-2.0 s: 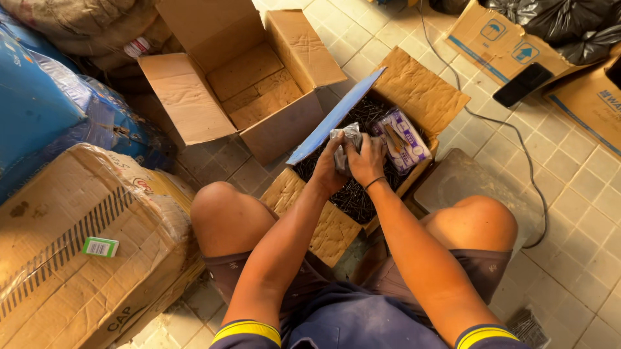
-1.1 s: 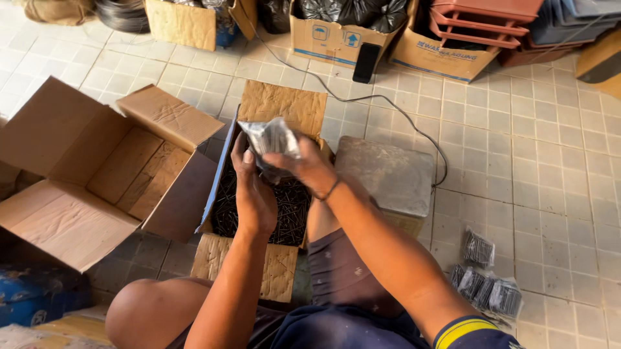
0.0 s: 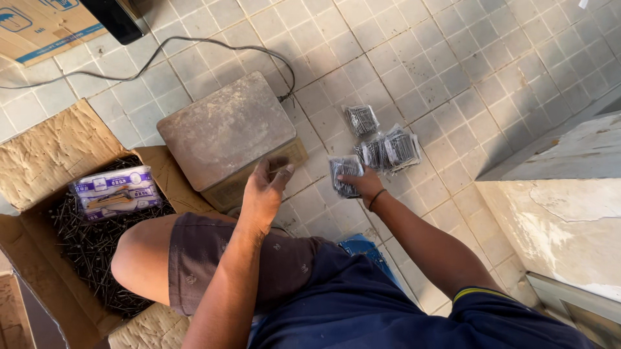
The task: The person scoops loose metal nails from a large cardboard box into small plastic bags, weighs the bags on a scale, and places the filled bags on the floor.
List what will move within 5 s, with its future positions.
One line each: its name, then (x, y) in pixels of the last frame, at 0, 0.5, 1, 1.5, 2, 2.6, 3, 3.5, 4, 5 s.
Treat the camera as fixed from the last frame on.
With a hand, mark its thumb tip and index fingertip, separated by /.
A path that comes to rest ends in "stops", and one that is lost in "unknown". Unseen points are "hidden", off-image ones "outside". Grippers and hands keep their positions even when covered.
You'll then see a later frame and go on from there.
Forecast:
small clear bag of nails: (345, 174) (337, 127) stops
small clear bag of nails: (401, 147) (401, 147) (401, 147) (404, 139) (365, 112) (352, 123) stops
small clear bag of nails: hidden hidden hidden hidden (413, 149) (408, 140) (409, 143) (408, 139) (381, 101) (367, 104)
left hand: (289, 169)/(286, 162) (301, 184)/(294, 171) (307, 184)/(298, 170) (311, 186)/(304, 174) (327, 132)/(324, 127) (328, 133)/(323, 129) (327, 137)/(320, 134) (329, 142)/(321, 137) (322, 144)/(315, 137) (329, 138)/(321, 133)
right hand: (331, 176)/(360, 167) (326, 129)/(355, 118) (369, 126)/(378, 113) (388, 147)/(410, 126) (352, 121)/(374, 103) (373, 161)/(393, 138) (378, 165)/(396, 143) (390, 144)/(412, 133) (380, 120)/(397, 94) (389, 150)/(421, 127)

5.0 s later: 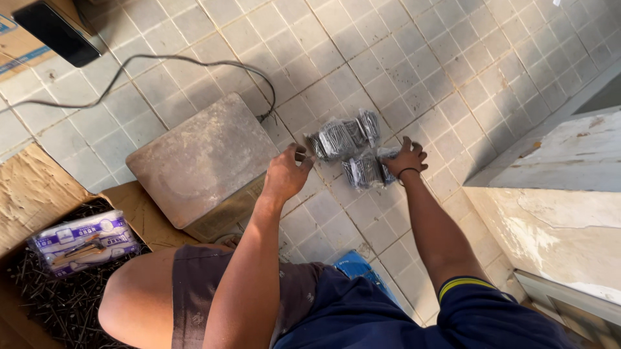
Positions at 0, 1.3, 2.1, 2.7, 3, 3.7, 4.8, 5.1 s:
small clear bag of nails: (389, 161) (365, 127) (360, 132) stops
small clear bag of nails: (358, 172) (358, 172) (362, 169) (357, 133) (356, 132) (369, 129) stops
small clear bag of nails: hidden (391, 170) (391, 170) (391, 170) (391, 170) (403, 148) (388, 116) (388, 116)
small clear bag of nails: hidden hidden hidden (357, 173) (357, 173) (357, 173) (358, 167) (398, 160)
left hand: (317, 161)/(308, 154) (309, 167)/(302, 158) (312, 168)/(304, 159) (308, 169)/(301, 160) (302, 170)/(294, 162) (314, 168)/(306, 161) (314, 170)/(307, 160) (311, 162)/(306, 154)
right hand: (376, 161)/(405, 137) (352, 134)/(378, 114) (348, 175)/(386, 159) (339, 147)/(373, 126) (342, 143)/(372, 126) (386, 155)/(419, 141) (345, 184)/(370, 164) (383, 171)/(412, 161)

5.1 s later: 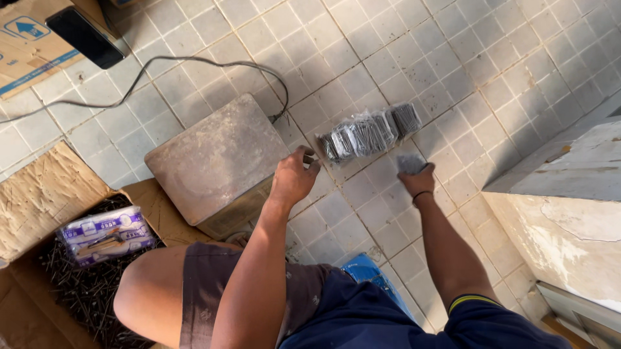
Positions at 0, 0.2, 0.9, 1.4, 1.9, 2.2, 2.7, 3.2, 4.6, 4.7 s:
small clear bag of nails: (410, 164) (413, 128) (398, 118) (396, 118) (395, 166) (395, 166) hidden hidden hidden hidden
purple and white pack of plastic bags: (107, 237) (107, 237) (107, 237) (107, 237) (107, 237) (107, 237) (107, 237) (107, 237) (64, 271) (61, 267)
small metal stapler: (102, 244) (102, 244) (102, 244) (102, 244) (102, 244) (108, 239) (116, 232) (84, 226) (9, 264) (9, 264)
cardboard box of loose nails: (89, 277) (89, 277) (89, 277) (89, 277) (89, 277) (89, 277) (89, 277) (96, 294) (152, 250) (152, 250)
left hand: (319, 165)/(314, 157) (323, 168)/(316, 160) (315, 170)/(309, 159) (321, 171)/(315, 159) (310, 152)/(309, 141) (181, 203)/(180, 189) (114, 283)/(124, 269) (74, 294)/(66, 288) (91, 269)/(88, 262) (110, 258)/(107, 250)
right hand: (394, 175)/(425, 166) (394, 142)/(424, 127) (394, 126)/(412, 113) (385, 121)/(407, 99) (311, 133)/(319, 100) (198, 183)/(178, 164) (129, 232)/(121, 215) (113, 221)/(115, 200) (121, 230)/(119, 228) (130, 235)/(129, 231)

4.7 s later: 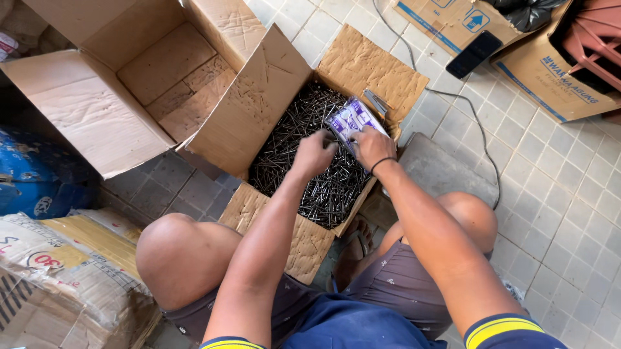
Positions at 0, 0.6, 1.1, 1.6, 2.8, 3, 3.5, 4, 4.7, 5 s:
purple and white pack of plastic bags: (356, 126) (364, 125) (356, 123) (341, 136) (342, 139) (345, 145) (358, 175) stops
empty translucent plastic bag: hidden hidden hidden hidden (374, 123) (369, 119) (357, 115) (321, 121) (320, 134) (323, 127)
left hand: (345, 147)/(342, 139) (348, 158)/(346, 151) (351, 168)/(346, 127) (364, 156)/(355, 125) (360, 157)/(344, 131) (369, 159)/(348, 139) (290, 129)/(297, 108) (273, 129)/(270, 129) (314, 140)/(312, 144) (305, 136)/(308, 140)
right hand: (353, 148)/(351, 144) (359, 145)/(359, 143) (355, 138)/(349, 138) (339, 151)/(337, 148) (386, 125)/(397, 128) (405, 115)/(417, 122) (395, 111)/(405, 96) (391, 103)/(384, 96) (316, 163)/(316, 111) (330, 130)/(337, 107)

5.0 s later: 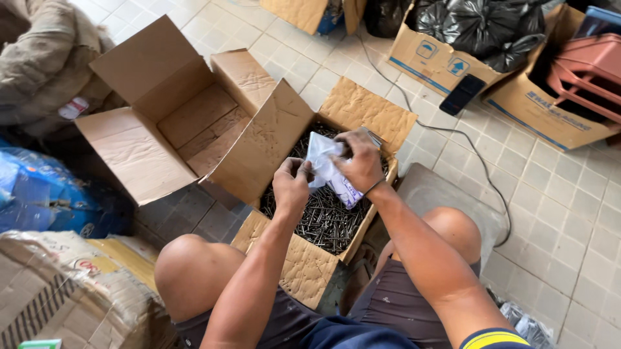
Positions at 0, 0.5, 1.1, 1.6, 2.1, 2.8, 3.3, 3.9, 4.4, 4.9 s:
empty translucent plastic bag: (322, 158) (328, 153) (315, 159) (322, 154) (324, 158) (313, 158) (297, 159) (294, 174) (300, 174) (309, 178)
left hand: (307, 166)/(310, 170) (339, 173)/(325, 164) (308, 154)/(302, 152) (320, 178)/(313, 167) (323, 173)/(330, 163) (300, 175)/(296, 166) (296, 171)/(288, 163) (276, 165)/(273, 166) (289, 178)/(283, 171) (296, 182)/(287, 179)
right hand: (328, 160)/(333, 140) (334, 145)/(334, 143) (310, 180)/(313, 153) (341, 154)/(327, 148) (329, 148)/(334, 146) (321, 168)/(327, 167) (296, 172)/(299, 160) (301, 178)/(309, 177) (298, 182)/(309, 182) (315, 179)/(320, 166)

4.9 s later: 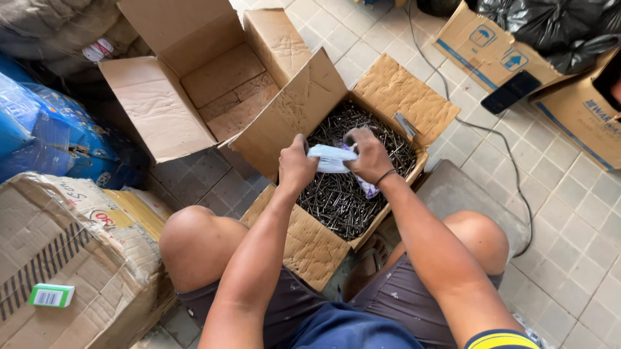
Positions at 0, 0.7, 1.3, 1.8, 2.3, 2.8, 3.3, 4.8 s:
purple and white pack of plastic bags: (364, 174) (364, 174) (359, 146) (368, 123) (378, 143) stops
empty translucent plastic bag: (331, 158) (328, 166) (321, 159) (329, 168) (328, 165) (319, 167) (319, 158) (317, 157)
left hand: (317, 160)/(307, 156) (319, 173)/(316, 168) (306, 166)/(299, 162) (315, 171)/(309, 166) (316, 171)/(313, 169) (315, 161)/(312, 165) (306, 154)/(303, 156) (304, 157)/(301, 157)
right hand: (337, 161)/(344, 147) (325, 167)/(331, 152) (364, 170)/(363, 143) (374, 140)/(373, 117) (322, 178)/(313, 176) (323, 182)/(312, 177) (322, 209)/(315, 187) (297, 196)/(294, 195)

